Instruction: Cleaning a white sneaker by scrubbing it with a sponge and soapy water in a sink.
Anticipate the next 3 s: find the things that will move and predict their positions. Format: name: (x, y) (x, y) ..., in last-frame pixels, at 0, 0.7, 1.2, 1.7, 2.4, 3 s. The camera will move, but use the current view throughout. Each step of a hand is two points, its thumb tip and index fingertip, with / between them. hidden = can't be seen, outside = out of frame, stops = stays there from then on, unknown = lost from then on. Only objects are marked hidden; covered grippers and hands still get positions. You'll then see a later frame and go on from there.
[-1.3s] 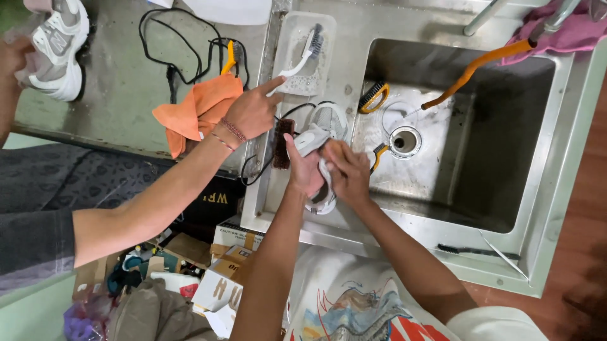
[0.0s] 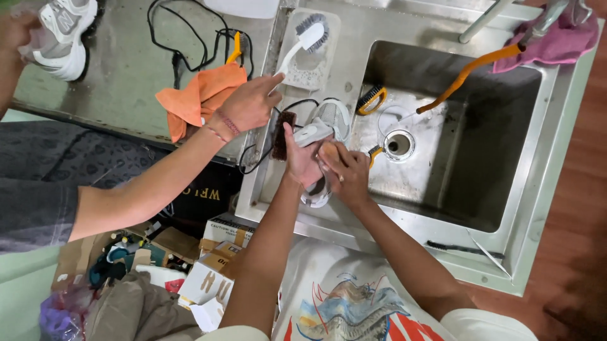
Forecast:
white sneaker: (320, 149) (326, 150) (327, 147) (332, 143) (334, 152) (321, 161)
small wooden scrub brush: (329, 153) (348, 174) (352, 137) (338, 161) (391, 171) (420, 173)
left hand: (280, 125)/(334, 132) (285, 120)/(341, 129) (291, 121)/(343, 129) (287, 114)/(345, 130) (354, 152)/(344, 146) (349, 213)/(341, 202)
right hand: (328, 166)/(322, 154) (337, 175)/(347, 157) (339, 143)/(346, 129) (330, 167)/(331, 154) (382, 173)/(390, 156) (412, 172)/(420, 156)

